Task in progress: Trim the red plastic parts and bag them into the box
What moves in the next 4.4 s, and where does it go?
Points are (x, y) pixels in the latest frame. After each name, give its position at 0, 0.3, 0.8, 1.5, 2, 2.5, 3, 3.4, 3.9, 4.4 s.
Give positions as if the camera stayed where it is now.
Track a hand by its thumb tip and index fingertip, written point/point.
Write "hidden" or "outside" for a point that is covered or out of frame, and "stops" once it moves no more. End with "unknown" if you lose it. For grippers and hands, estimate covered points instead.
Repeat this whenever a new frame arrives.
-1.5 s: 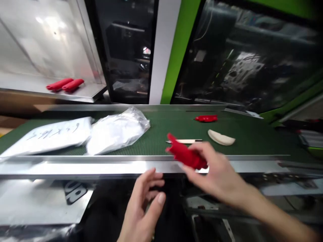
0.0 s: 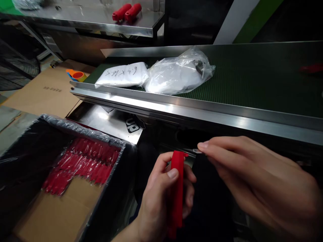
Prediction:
red plastic part: (176, 193) (178, 196) (183, 200) (175, 179) (167, 156) (186, 177) (187, 182) (187, 183) (191, 192) (195, 195)
white-handled trimming knife: hidden (196, 158) (201, 162) (191, 181) (188, 195) (215, 157) (216, 146) (227, 154) (227, 138) (232, 161)
left hand: (175, 166)/(184, 162) (178, 170)/(188, 164) (180, 174)/(189, 165) (165, 146)/(182, 147) (159, 130)/(173, 132) (179, 149)/(190, 150) (203, 169)/(193, 161) (202, 166)/(193, 159) (207, 173)/(197, 165) (203, 172)/(210, 165)
right hand: (218, 167)/(197, 151) (217, 173)/(195, 155) (224, 176)/(200, 159) (215, 191)/(191, 180) (216, 202)/(191, 193) (190, 167)/(193, 140) (216, 155)/(208, 138) (224, 168)/(211, 151) (234, 159)/(225, 141) (231, 174)/(218, 159)

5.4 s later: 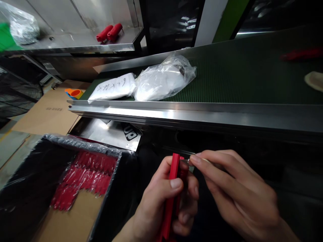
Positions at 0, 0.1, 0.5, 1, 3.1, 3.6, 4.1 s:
red plastic part: (171, 198) (171, 200) (170, 201) (173, 204) (226, 71) stops
red plastic part: (303, 54) (303, 54) (303, 54) (303, 54) (312, 35) (251, 134) (193, 166)
white-handled trimming knife: (206, 161) (208, 158) (210, 162) (210, 160) hidden outside (256, 178)
left hand: (177, 180)/(186, 170) (181, 190)/(191, 176) (177, 175)/(189, 171) (177, 171)/(195, 176) (321, 41)/(313, 39) (230, 121)/(235, 147) (160, 157)/(182, 158)
right hand: (207, 173)/(191, 160) (210, 168)/(195, 155) (211, 174)/(196, 164) (212, 171)/(196, 163) unknown

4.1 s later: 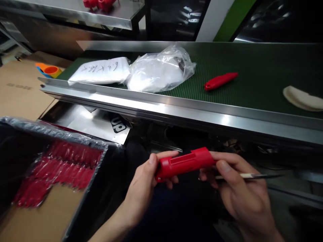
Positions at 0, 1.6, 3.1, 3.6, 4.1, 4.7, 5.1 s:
red plastic part: (185, 163) (164, 197) hidden hidden hidden (186, 202) (185, 202)
white-handled trimming knife: (243, 176) (210, 158) hidden hidden (274, 168) (205, 162) (201, 162)
left hand: (153, 153)/(174, 154) (175, 181)/(173, 166) unknown
right hand: (220, 163)/(211, 156) (190, 158)/(186, 140) unknown

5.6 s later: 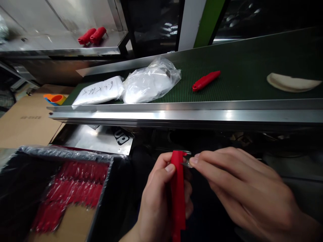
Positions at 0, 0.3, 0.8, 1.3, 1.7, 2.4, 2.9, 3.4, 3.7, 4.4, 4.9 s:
red plastic part: (178, 194) (174, 185) (166, 171) (174, 174) (178, 191) (173, 195) (172, 196) (173, 196) (171, 197) (173, 203) (183, 209)
white-handled trimming knife: (192, 164) (189, 178) (199, 192) (201, 177) (211, 143) (209, 159) (211, 158) (209, 159) (207, 159) (209, 166) (210, 156)
left hand: (172, 162)/(182, 164) (169, 156)/(180, 155) (163, 145)/(171, 144) (166, 145)/(175, 145) (196, 182)/(184, 172) (189, 175)/(179, 166) (189, 177)/(178, 167) (189, 177)/(178, 168) (187, 179)/(178, 170) (184, 189)/(186, 176) (202, 233)/(195, 205)
right hand: (212, 175)/(191, 165) (212, 187)/(187, 177) (202, 203)/(181, 194) (181, 188)/(187, 146) (191, 142)/(192, 147) (205, 168)/(190, 158) (208, 170)/(194, 159) (207, 169)/(192, 158) (206, 170)/(190, 161) (210, 178)/(196, 167) (212, 167)/(201, 156)

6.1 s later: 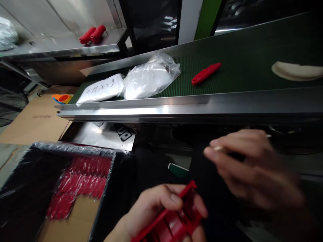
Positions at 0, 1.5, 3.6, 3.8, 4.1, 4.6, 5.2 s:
red plastic part: (169, 220) (151, 165) hidden (126, 144) (128, 152) (135, 158) (138, 153)
white-handled trimming knife: hidden (184, 198) hidden (220, 86) stops
small clear plastic bag: hidden hidden hidden (149, 104) (151, 144) (149, 157) (146, 146)
left hand: (174, 199)/(200, 210) (141, 140)/(156, 128) unknown

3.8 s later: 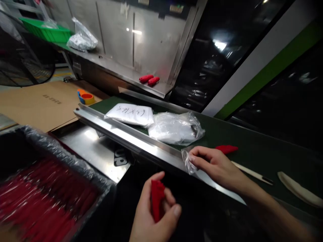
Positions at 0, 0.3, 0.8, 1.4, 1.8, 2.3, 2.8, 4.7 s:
red plastic part: (157, 200) (151, 208) (150, 216) (150, 206) (183, 217) (166, 229) (164, 207) outside
small clear plastic bag: (189, 162) (177, 208) (169, 227) (165, 204) (156, 218) (155, 223) (150, 201) outside
left hand: (183, 202)/(163, 174) (173, 208)/(161, 188) (170, 221)/(159, 201) (157, 216)/(154, 189) (149, 206)/(147, 200) (152, 206)/(152, 208) (150, 216)/(153, 214) outside
right hand: (187, 156)/(189, 165) (177, 199)/(181, 216) (167, 223)/(169, 221) (174, 222)/(168, 204) outside/(204, 232) outside (177, 232)/(176, 225) unknown

